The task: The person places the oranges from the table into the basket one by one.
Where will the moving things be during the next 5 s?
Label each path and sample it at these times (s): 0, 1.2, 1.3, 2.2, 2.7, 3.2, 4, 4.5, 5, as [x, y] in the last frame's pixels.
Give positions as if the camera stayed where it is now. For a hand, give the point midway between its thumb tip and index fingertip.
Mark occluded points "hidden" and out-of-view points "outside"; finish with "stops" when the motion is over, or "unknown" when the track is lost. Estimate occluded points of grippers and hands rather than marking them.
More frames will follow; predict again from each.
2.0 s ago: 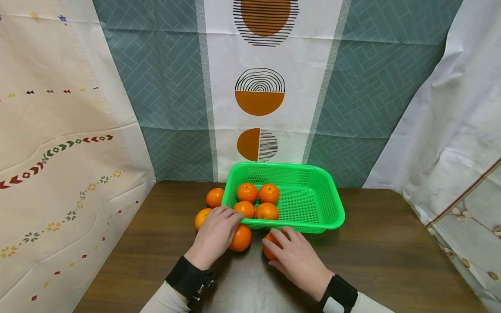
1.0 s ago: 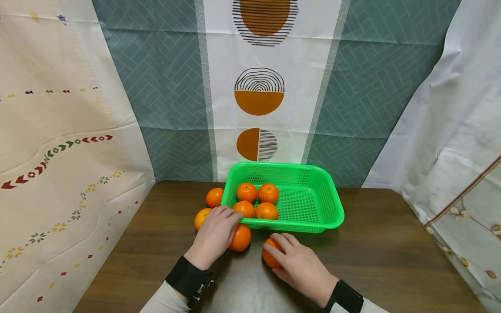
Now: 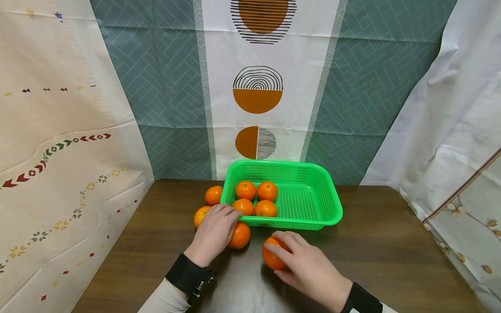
deep orange tangerine: [276, 254] [292, 211] [293, 209] [294, 192] [292, 195] [289, 201] [289, 207] stops
right hand: [268, 262] [284, 217] [285, 214] [285, 195] [284, 197] [282, 202] [281, 207] stops

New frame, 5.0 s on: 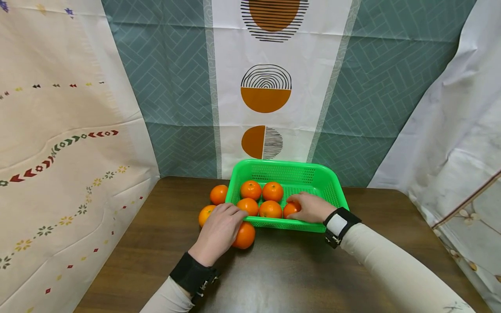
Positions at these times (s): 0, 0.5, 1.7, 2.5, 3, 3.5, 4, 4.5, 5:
right hand: [286, 210] [286, 211] [288, 205] [295, 212] [305, 224] [317, 230] [317, 230] [322, 227] [321, 226]

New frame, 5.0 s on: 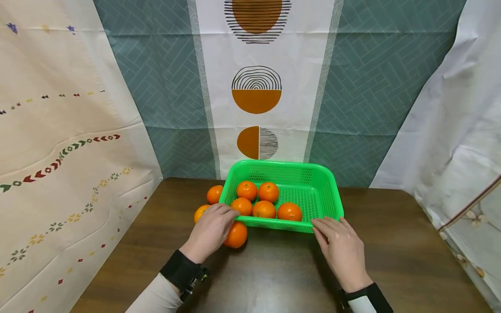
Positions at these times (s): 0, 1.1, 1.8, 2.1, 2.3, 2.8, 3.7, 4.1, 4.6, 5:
yellowish orange: [204, 216] [208, 216] [208, 216] [208, 216] [207, 216] [207, 216] [202, 213] [206, 211] [215, 206] [229, 203]
left hand: [235, 219] [211, 216] [211, 218] [211, 218] [211, 218] [210, 218] [205, 214] [208, 213] [219, 209] [233, 207]

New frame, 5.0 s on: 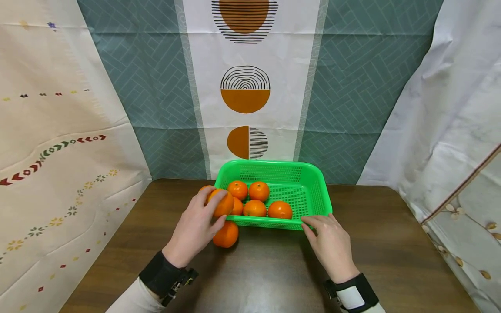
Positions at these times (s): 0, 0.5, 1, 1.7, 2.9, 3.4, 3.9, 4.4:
yellowish orange: [220, 203] [236, 197] [255, 195] [270, 188] [288, 186] [287, 188] [286, 191] [284, 191]
left hand: [223, 206] [239, 201] [255, 197] [273, 186] [291, 183] [292, 187] [291, 190] [287, 191]

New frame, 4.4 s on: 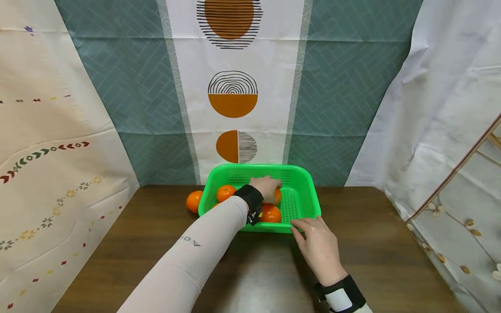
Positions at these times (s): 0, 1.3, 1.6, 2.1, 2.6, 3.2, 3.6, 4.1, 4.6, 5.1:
left hand: [277, 194] [276, 193] [276, 190] [276, 189] [273, 193] [265, 198] [253, 203] [231, 206] [208, 200] [198, 194]

